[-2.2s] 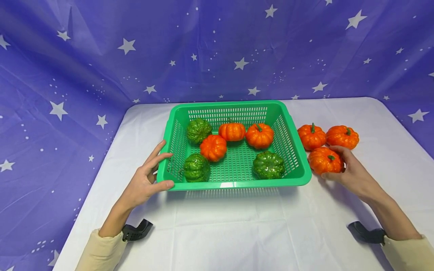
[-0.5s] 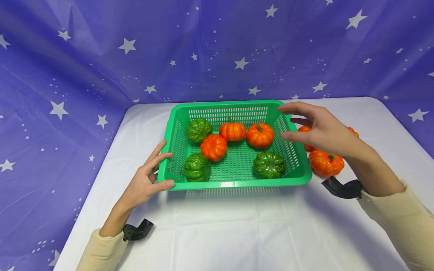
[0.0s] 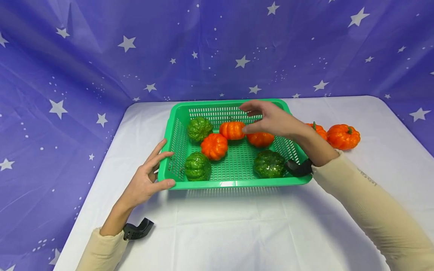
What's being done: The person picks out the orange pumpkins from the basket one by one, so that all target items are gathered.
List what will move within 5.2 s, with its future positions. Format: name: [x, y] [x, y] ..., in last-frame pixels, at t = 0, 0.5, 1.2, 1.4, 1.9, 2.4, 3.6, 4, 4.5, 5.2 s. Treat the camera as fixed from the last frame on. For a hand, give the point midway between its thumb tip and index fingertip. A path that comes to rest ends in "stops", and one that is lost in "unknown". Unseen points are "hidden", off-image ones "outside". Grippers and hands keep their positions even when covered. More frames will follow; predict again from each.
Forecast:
orange pumpkin: [233, 131] [233, 131] [232, 132] [232, 132] [232, 131] [231, 129] [231, 126] [237, 120] [244, 125] [259, 128]
right hand: [241, 119] [231, 124] [233, 131] [233, 132] [231, 132] [228, 128] [226, 125] [234, 118] [243, 121] [259, 128]

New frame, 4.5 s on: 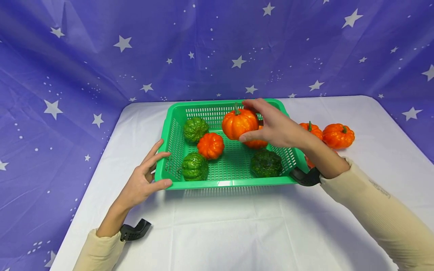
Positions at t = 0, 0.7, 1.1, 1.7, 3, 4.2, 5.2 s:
orange pumpkin: [240, 124] [256, 128] [275, 131] [328, 136] [355, 157] [351, 160] [349, 158]
right hand: [239, 120] [256, 128] [274, 129] [328, 135] [358, 157] [355, 159] [309, 142]

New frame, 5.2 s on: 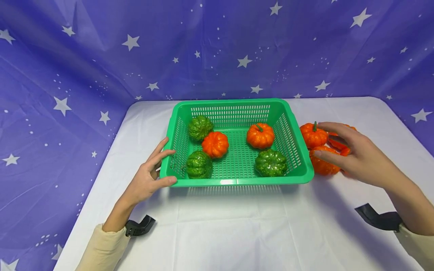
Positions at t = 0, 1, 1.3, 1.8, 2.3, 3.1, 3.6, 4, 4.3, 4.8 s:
orange pumpkin: [260, 136] [260, 136] [259, 136] [258, 140] [253, 141] [248, 143] [247, 142] [247, 139] [246, 140] [253, 137]
right hand: [315, 142] [257, 132] [255, 136] [254, 137] [253, 137] [252, 140] [249, 139] [249, 136] [248, 136] [255, 133]

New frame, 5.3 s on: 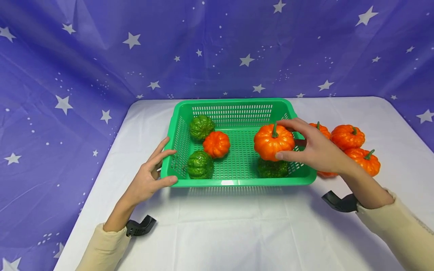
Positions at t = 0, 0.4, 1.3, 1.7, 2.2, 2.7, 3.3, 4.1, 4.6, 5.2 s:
orange pumpkin: [274, 142] [288, 149] [339, 164] [346, 180] [344, 190] stops
right hand: [275, 139] [292, 150] [344, 165] [351, 181] [348, 192] [346, 192] [347, 190] [351, 184] [337, 170] [284, 142]

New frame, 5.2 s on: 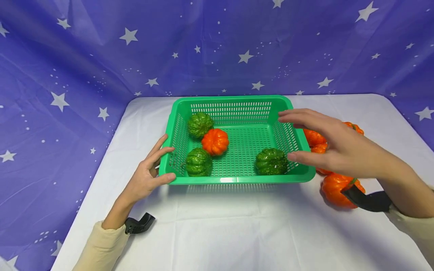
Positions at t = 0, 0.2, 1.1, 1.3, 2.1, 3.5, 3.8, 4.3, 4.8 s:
orange pumpkin: [215, 142] [215, 142] [215, 142] [214, 142] [218, 145] [218, 136] [216, 131] [224, 128] [238, 130]
right hand: [283, 140] [255, 125] [209, 136] [210, 138] [218, 141] [215, 133] [212, 125] [219, 123] [234, 123]

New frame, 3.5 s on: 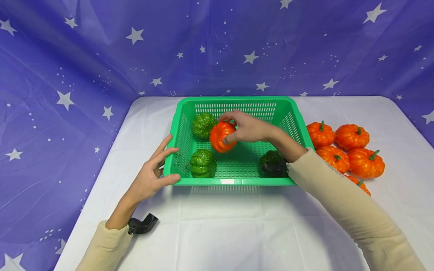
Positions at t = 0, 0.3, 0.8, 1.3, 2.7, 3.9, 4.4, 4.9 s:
orange pumpkin: [223, 137] [222, 131] [230, 128] [245, 131] [277, 152] [335, 159] [350, 168] [366, 170]
right hand: [220, 134] [218, 126] [225, 124] [240, 124] [276, 140] [331, 149] [346, 164] [359, 167]

